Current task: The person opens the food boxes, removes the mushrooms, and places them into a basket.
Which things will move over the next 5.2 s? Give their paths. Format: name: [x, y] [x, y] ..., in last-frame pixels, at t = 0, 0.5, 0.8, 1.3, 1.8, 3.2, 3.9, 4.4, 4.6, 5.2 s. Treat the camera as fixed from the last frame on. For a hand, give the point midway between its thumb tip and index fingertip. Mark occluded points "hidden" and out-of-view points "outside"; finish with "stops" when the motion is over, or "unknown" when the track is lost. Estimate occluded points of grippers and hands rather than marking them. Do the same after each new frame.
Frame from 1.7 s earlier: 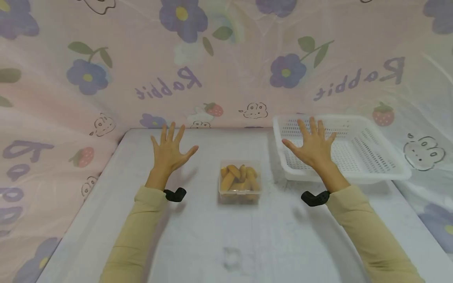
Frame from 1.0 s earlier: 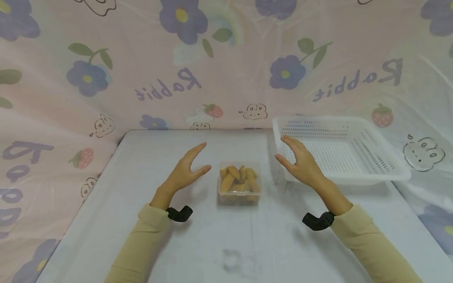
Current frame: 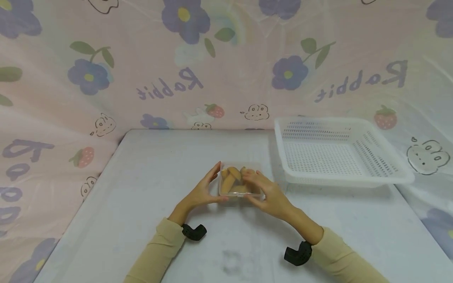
clear hinged food box lid: [241, 178] [239, 177] [239, 177] [239, 177] [239, 177] [238, 172] [238, 171] [238, 169] [238, 165] [238, 157]
left hand: [227, 181] [226, 179] [226, 179] [226, 179] [226, 179] [221, 170] stops
right hand: [245, 188] [241, 190] [240, 189] [238, 189] [238, 189] [244, 184] [264, 196] [265, 193] [264, 186] [263, 164]

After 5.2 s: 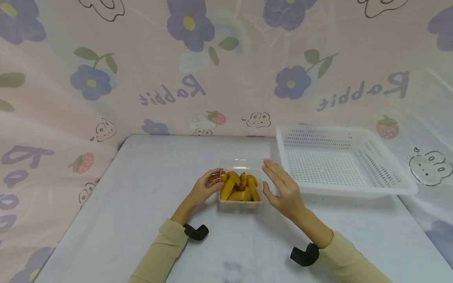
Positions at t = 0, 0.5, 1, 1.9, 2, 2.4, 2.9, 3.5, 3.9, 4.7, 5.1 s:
clear hinged food box lid: [241, 165] [241, 159] [241, 153] stops
right hand: [267, 173] [265, 161] [261, 152] [254, 147] [254, 147] [256, 147] [257, 151] [243, 173] [236, 179] stops

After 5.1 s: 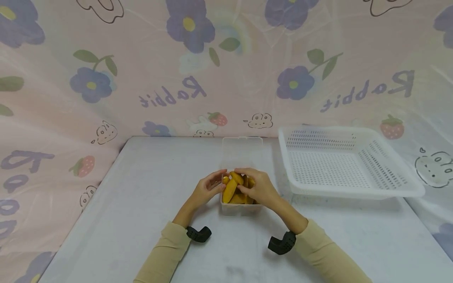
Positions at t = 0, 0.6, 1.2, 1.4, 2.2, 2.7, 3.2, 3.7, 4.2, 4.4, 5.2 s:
yellow mushroom: [232, 186] [240, 177] [269, 162] [282, 159] [310, 164] [302, 174] stops
right hand: [238, 180] [248, 172] [280, 159] [293, 156] [320, 161] [320, 162] [304, 164] [272, 180] [250, 195] [249, 196] [250, 201]

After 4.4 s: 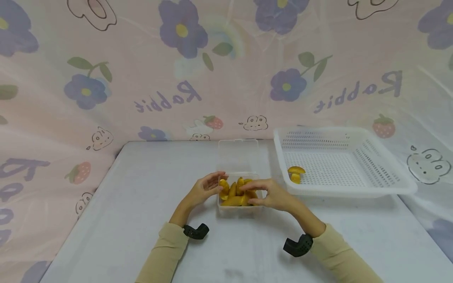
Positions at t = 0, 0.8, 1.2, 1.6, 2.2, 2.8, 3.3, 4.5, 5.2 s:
yellow mushroom: [237, 200] [238, 201] [238, 201] [237, 193] [246, 181] [268, 163] [285, 153] [296, 146] [289, 160]
right hand: [245, 198] [246, 203] [246, 203] [249, 196] [260, 186] [282, 170] [299, 160] [305, 146] [303, 147]

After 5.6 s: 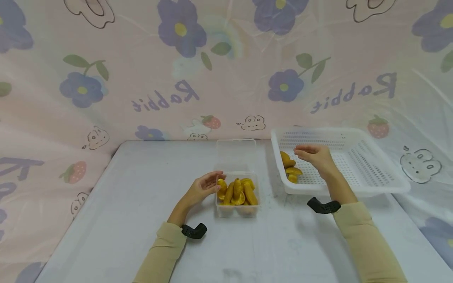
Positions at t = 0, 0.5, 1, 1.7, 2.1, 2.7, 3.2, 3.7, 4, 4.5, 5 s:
yellow mushroom: [238, 193] [238, 193] [238, 193] [239, 193] [239, 193] [239, 193] [241, 188] [246, 187] [252, 181] [270, 165] [285, 155]
right hand: [300, 150] [283, 159] [261, 174] [239, 186] [238, 189] [238, 187] [242, 180] [252, 177] [260, 172] [278, 156] [294, 146]

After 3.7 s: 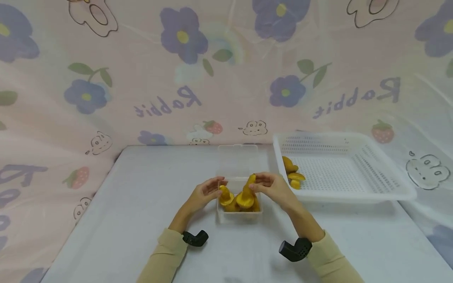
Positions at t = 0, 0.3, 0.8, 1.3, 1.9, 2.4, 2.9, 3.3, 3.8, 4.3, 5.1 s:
yellow mushroom: [247, 193] [253, 187] [270, 171] [286, 161] [306, 162] [317, 176] [309, 178] stops
right hand: [253, 183] [261, 178] [279, 162] [295, 151] [315, 153] [322, 167] [319, 167] [299, 169] [268, 180] [241, 191] [226, 190]

